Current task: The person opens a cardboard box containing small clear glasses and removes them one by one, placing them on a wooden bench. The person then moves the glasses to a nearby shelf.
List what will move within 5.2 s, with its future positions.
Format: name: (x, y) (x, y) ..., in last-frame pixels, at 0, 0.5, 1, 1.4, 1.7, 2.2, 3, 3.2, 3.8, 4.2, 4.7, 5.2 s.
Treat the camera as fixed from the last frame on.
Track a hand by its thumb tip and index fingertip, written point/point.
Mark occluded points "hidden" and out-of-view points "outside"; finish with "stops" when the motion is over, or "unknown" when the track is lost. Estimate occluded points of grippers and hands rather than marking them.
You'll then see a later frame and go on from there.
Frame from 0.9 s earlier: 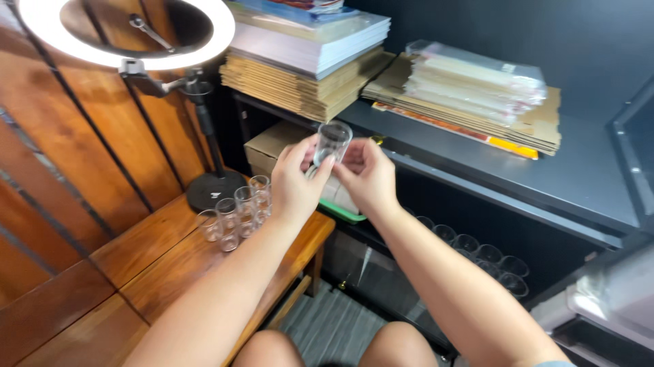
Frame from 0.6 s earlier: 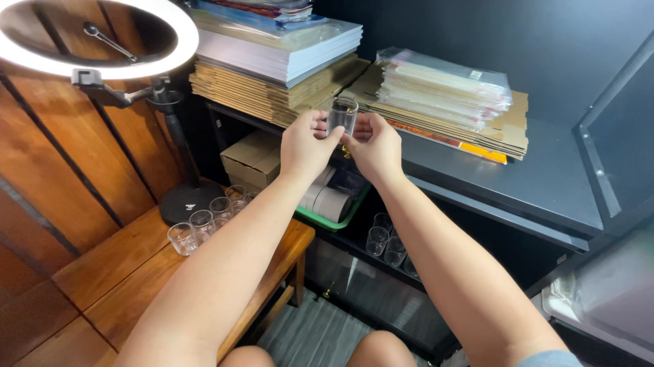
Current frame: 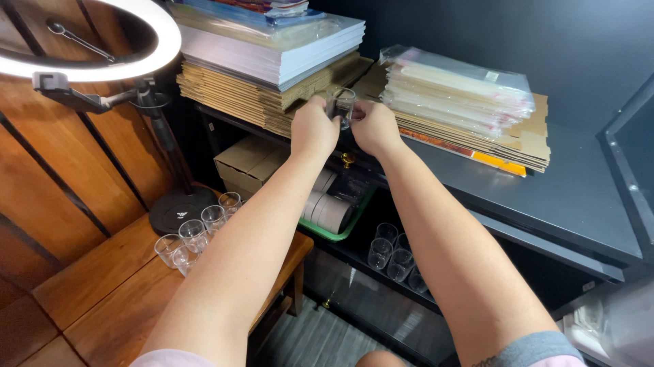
small clear glass: hidden hidden hidden hidden hidden (221, 260) (221, 260) (221, 260) (221, 260) (211, 268) (210, 274) (211, 274)
left hand: (342, 121)/(326, 109) (340, 119)/(329, 111) (335, 123)/(329, 118) (342, 125)/(337, 111) (339, 144)/(332, 127) (254, 275)/(251, 261) (227, 282)/(210, 266) (230, 285)/(213, 266) (237, 291)/(217, 260) stops
right hand: (346, 122)/(344, 109) (346, 118)/(345, 106) (349, 117)/(348, 108) (346, 117)/(343, 112) (347, 124)/(345, 118) (289, 236)/(287, 228) (236, 294)/(253, 263) (233, 293)/(251, 259) (235, 294)/(244, 255) (234, 295)/(245, 261) (235, 290)/(247, 261) (237, 287)/(246, 263)

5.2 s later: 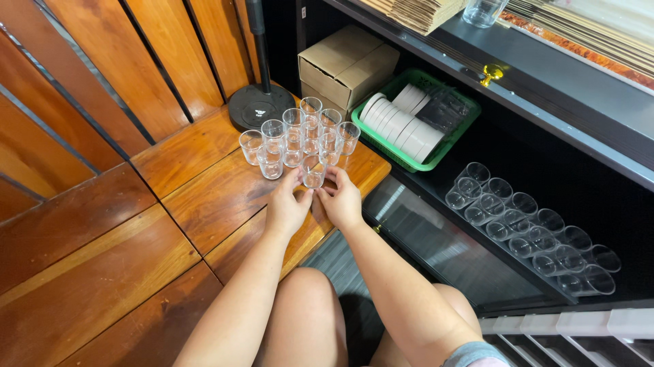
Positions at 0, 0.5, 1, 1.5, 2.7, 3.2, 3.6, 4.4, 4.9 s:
small clear glass: (314, 172) (315, 172) (316, 172) (316, 176) outside (551, 2) (551, 4) (539, 12) (539, 12)
left hand: (317, 193)/(303, 166) (316, 193)/(303, 166) (316, 195)/(303, 168) (319, 194)/(303, 172) (544, 30)/(528, 11) (544, 27)/(524, 13) (535, 37)/(525, 14) (493, 77)/(492, 45) (356, 180)/(354, 168)
right hand: (316, 192)/(327, 171) (317, 191)/(326, 172) (317, 192)/(326, 173) (314, 195)/(325, 178) (529, 43)/(562, 22) (527, 36)/(553, 20) (530, 36)/(556, 22) (550, 42)/(564, 27) (410, 150)/(414, 136)

